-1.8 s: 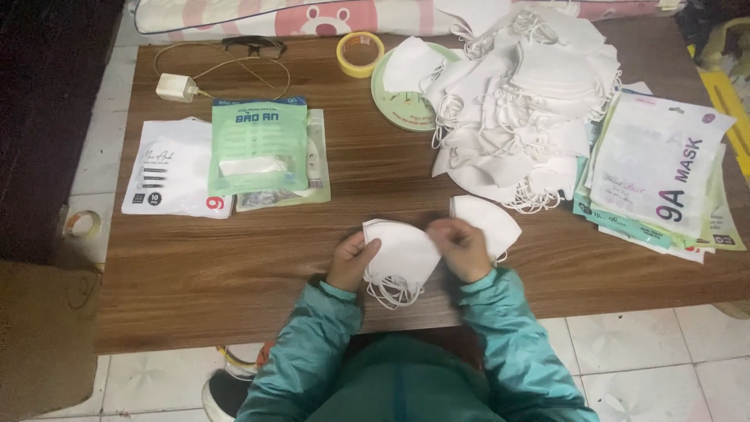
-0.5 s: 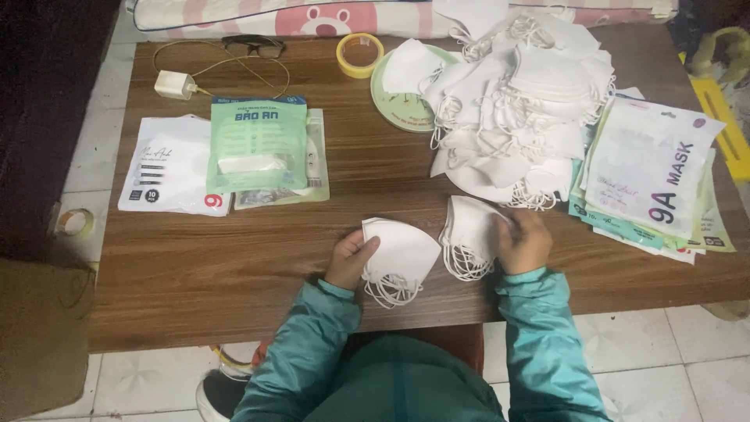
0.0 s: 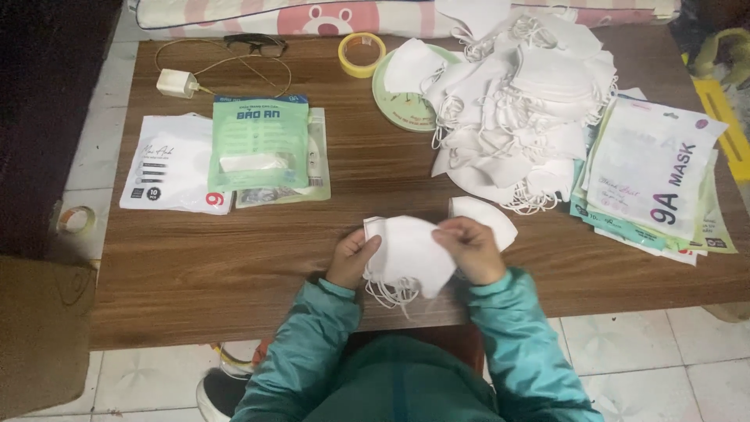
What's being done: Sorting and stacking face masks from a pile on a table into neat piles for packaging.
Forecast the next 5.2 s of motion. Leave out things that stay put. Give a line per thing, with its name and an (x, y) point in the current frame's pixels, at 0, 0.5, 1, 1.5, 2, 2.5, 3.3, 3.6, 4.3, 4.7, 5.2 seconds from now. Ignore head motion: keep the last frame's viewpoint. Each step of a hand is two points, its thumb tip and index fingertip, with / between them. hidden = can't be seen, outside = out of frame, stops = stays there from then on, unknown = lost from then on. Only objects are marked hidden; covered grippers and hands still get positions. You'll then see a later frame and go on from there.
white folded mask: (416, 252) (397, 249) (401, 248) (402, 248) (401, 248) hidden hidden hidden hidden hidden hidden
white folded mask: (485, 219) (485, 219) (485, 219) (485, 219) (473, 225) (407, 254) (396, 250) (398, 248) (397, 249) hidden hidden
white folded mask: hidden hidden hidden hidden hidden (474, 223) (474, 223) (474, 223) (469, 225) (417, 254) (396, 251)
left hand: (379, 238)/(383, 231) (365, 232)/(378, 228) (385, 243)/(384, 233) (384, 243)/(383, 235) (384, 243)/(383, 234) (383, 239)/(385, 233) (387, 246)/(386, 234) (384, 243)/(385, 233) (384, 242)/(385, 234) (379, 239)/(382, 233) (371, 232)/(382, 228)
right hand: (434, 235)/(437, 226) (412, 236)/(415, 232) (460, 220)/(463, 211) (477, 230)/(497, 204) (490, 219)/(498, 213) (422, 235)/(424, 227) (412, 235)/(413, 233) (470, 219)/(479, 214) (496, 220)/(503, 217) (438, 238)/(441, 228) (414, 236)/(418, 232)

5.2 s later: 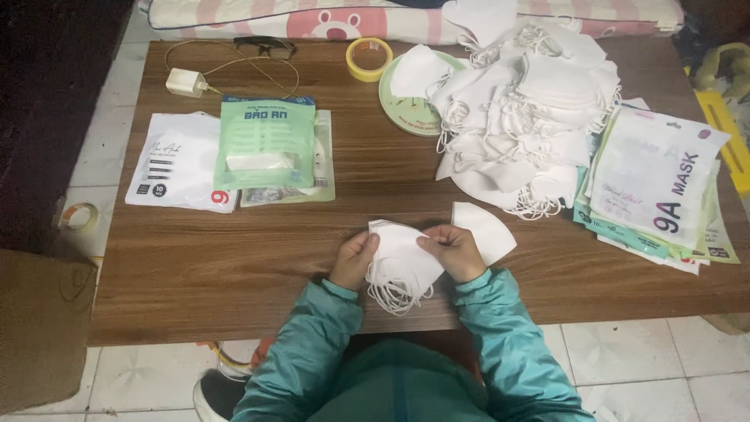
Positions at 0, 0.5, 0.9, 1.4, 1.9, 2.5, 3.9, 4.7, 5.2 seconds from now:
stack of white masks: (401, 258) (406, 255) (411, 252) (422, 253) (425, 245) (416, 246) (418, 254) (424, 242) (424, 242)
white folded mask: (404, 252) (405, 250) (410, 247) (417, 248) (420, 241) (413, 241) hidden hidden hidden
white folded mask: (485, 229) (485, 229) (485, 229) (485, 229) (479, 227) (481, 235) (408, 249) (407, 248) hidden
white folded mask: hidden hidden hidden hidden hidden hidden (472, 228) (481, 241) (422, 268)
left hand: (375, 235)/(386, 231) (387, 244)/(389, 235) (384, 241)/(386, 233) (386, 246)/(390, 235) (400, 267)/(383, 222) (389, 246)/(387, 221) (384, 234)/(386, 233) (380, 235)/(384, 228) (393, 250)/(406, 248)
right hand: (419, 240)/(422, 237) (415, 241)/(419, 240) (475, 234)/(495, 215) (474, 239)/(500, 212) (476, 238)/(501, 221) (501, 225)/(512, 219) (483, 237)/(499, 222) (516, 225)/(520, 222) (451, 250)/(454, 247)

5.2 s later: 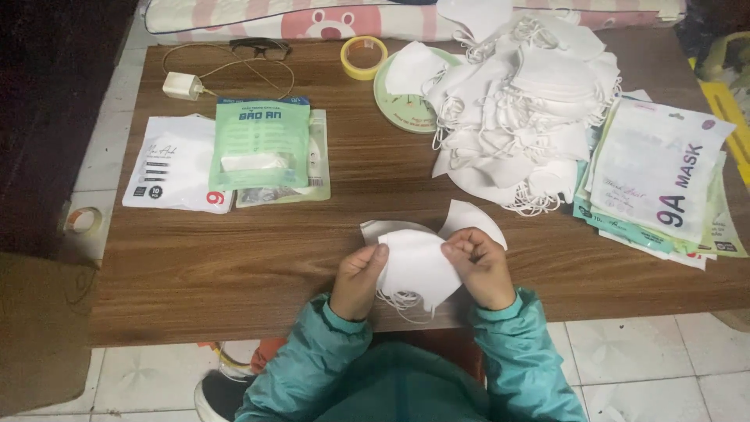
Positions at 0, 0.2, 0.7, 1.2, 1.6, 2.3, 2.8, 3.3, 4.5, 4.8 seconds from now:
stack of white masks: (393, 227) (393, 227) (393, 227) (393, 227) (393, 227) (393, 227) (393, 227) (393, 227) (453, 232) (455, 226)
white folded mask: (416, 265) (416, 267) (417, 267) (402, 259) (402, 258) hidden hidden hidden hidden hidden
white folded mask: (473, 220) (473, 220) (473, 220) (473, 220) (467, 230) (420, 257) (412, 259) (406, 260) (374, 252) (377, 254)
thin stack of white masks: hidden hidden hidden hidden hidden (414, 258) (411, 259) (409, 261) (377, 253) (379, 255)
left hand: (385, 247)/(399, 244) (387, 248)/(402, 247) (388, 251)/(404, 247) (366, 242)/(380, 233) (369, 239)/(382, 233) (376, 244)/(390, 236) (376, 244)/(395, 243) (373, 247)/(395, 248) (342, 235)/(352, 226) (352, 237)/(361, 230)
right hand: (446, 247)/(448, 244) (445, 250)/(447, 246) (443, 249)/(445, 245) (482, 233)/(497, 222) (483, 237)/(492, 228) (433, 250)/(446, 231) (426, 256)/(440, 234) (424, 257)/(438, 235) (476, 221)/(485, 199) (477, 224)/(487, 200)

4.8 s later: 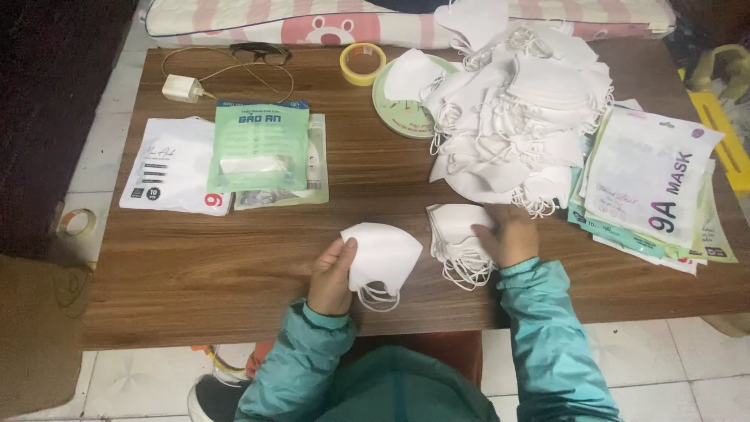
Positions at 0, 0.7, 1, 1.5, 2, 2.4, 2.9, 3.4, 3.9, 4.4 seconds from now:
thin stack of white masks: (380, 258) (378, 256) (388, 262) (397, 268) (392, 261) (390, 260) (384, 258) (396, 268) (397, 271) (394, 265)
white folded mask: (461, 225) (437, 259) (408, 266) (400, 265) (393, 257) (391, 256) (385, 254) hidden hidden hidden
white folded mask: hidden hidden (465, 225) (465, 225) (465, 225) (465, 225) (461, 234) (407, 266) (401, 268) (395, 260)
left hand: (352, 239)/(361, 233) (362, 243)/(371, 236) (368, 245)/(381, 238) (374, 250)/(385, 241) (364, 244)/(374, 234) (362, 243)/(373, 235) (360, 241)/(369, 234) (371, 249)/(380, 241) (369, 248)/(384, 243) (371, 249)/(378, 241)
right hand: (475, 227)/(485, 204) (465, 239)/(466, 232) (435, 247)/(434, 243) (425, 249)/(424, 246) (463, 233)/(479, 203) (462, 233)/(484, 201) (483, 231)/(490, 223) (420, 252)/(422, 248) (417, 254)/(418, 248) (445, 225)/(449, 219)

